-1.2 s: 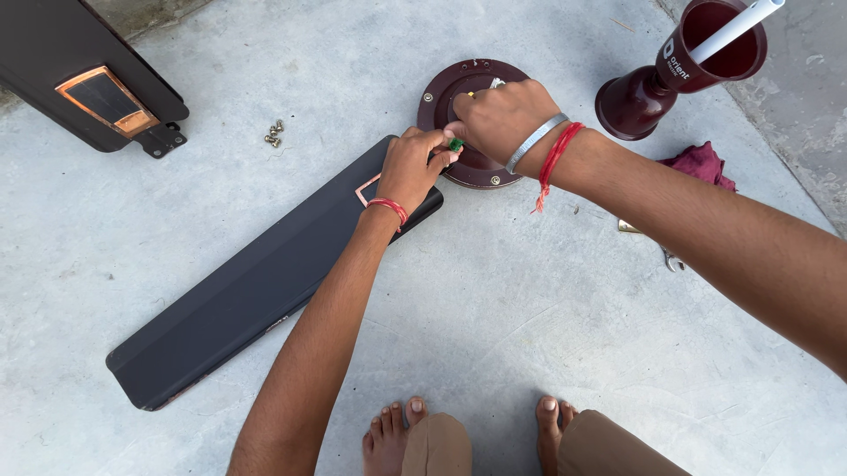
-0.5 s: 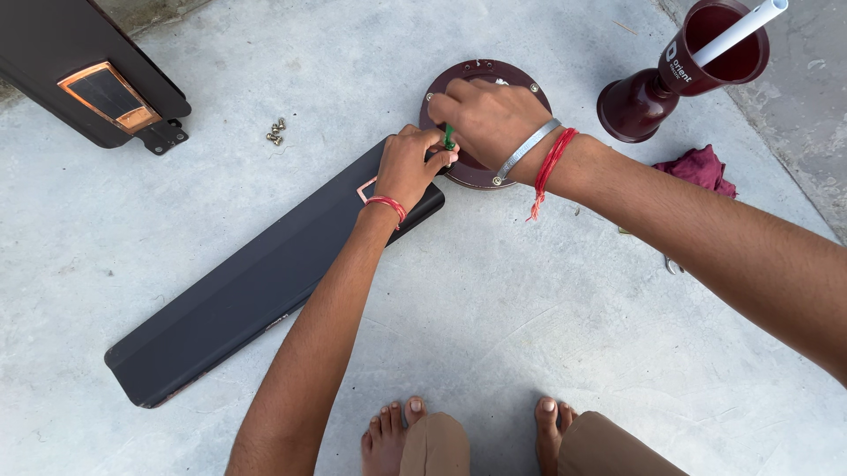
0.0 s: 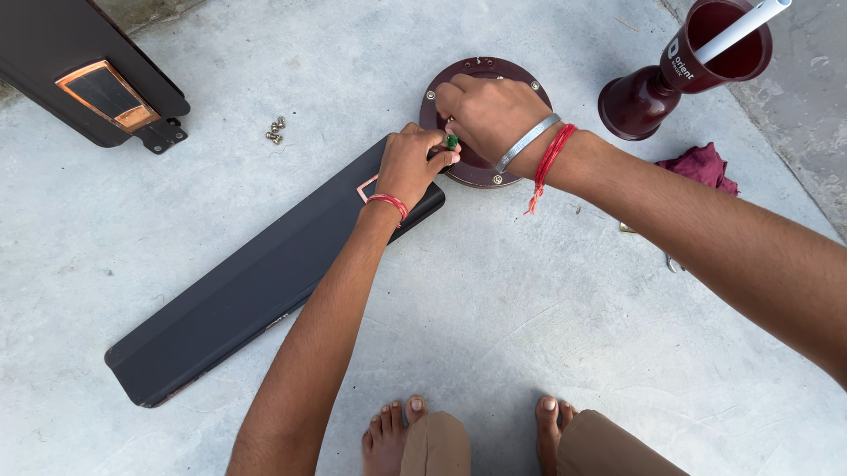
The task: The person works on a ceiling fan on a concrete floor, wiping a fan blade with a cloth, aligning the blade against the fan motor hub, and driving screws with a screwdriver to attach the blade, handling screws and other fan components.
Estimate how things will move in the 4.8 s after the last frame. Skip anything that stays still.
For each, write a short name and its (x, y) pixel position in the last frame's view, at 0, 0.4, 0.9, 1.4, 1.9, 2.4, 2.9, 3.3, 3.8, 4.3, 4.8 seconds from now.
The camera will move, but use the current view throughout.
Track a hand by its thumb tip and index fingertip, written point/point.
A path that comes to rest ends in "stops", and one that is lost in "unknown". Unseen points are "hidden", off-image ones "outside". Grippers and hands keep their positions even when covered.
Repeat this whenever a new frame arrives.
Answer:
left hand: (457, 161)/(451, 151) (462, 152)/(456, 146) (464, 145)/(465, 138) (455, 143)/(458, 131) (455, 145)/(457, 132) (465, 149)/(458, 145) (446, 151)/(446, 142) (448, 161)/(448, 154) (443, 152)/(439, 147) (446, 150)/(443, 145) (457, 147)/(457, 137)
right hand: (449, 130)/(454, 113) (453, 131)/(456, 112) (458, 122)/(461, 114) (444, 124)/(459, 107) (449, 123)/(460, 102) (448, 126)/(466, 106) (440, 124)/(458, 105) (439, 136)/(474, 132) (467, 132)/(456, 114) (457, 136)/(468, 124) (462, 124)/(462, 98)

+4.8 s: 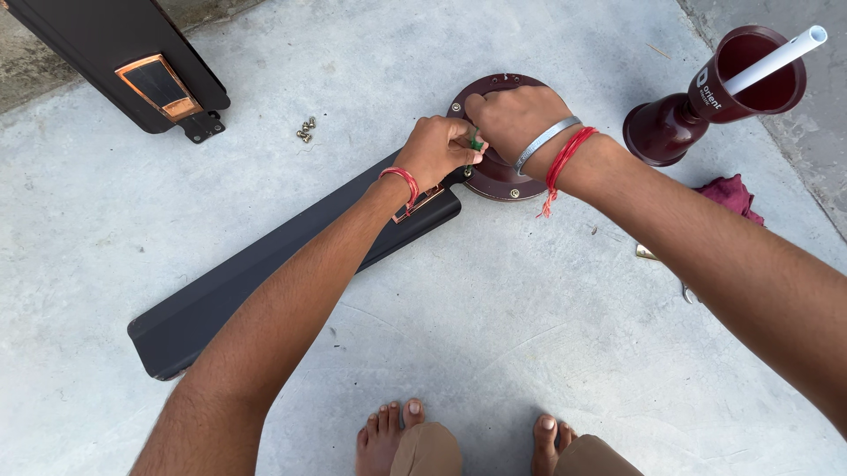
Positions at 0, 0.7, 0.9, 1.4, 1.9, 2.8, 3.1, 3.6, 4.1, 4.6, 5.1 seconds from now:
left hand: (480, 160)/(481, 150) (481, 166)/(484, 157) (481, 163)/(486, 153) (480, 164)/(480, 158) (480, 166)/(472, 160) (480, 165)/(477, 157) (484, 163)/(474, 162) (485, 165)/(483, 155) (466, 181)/(461, 154) (452, 197)/(444, 149) (469, 178)/(474, 130)
right hand: (486, 138)/(489, 113) (470, 131)/(511, 134) (479, 135)/(486, 116) (475, 140)/(494, 122) (480, 146)/(486, 121) (459, 134)/(504, 136) (489, 148)/(492, 128) (496, 160)/(499, 152) (485, 160)/(486, 146) (495, 166)/(500, 160) (492, 164)/(496, 153)

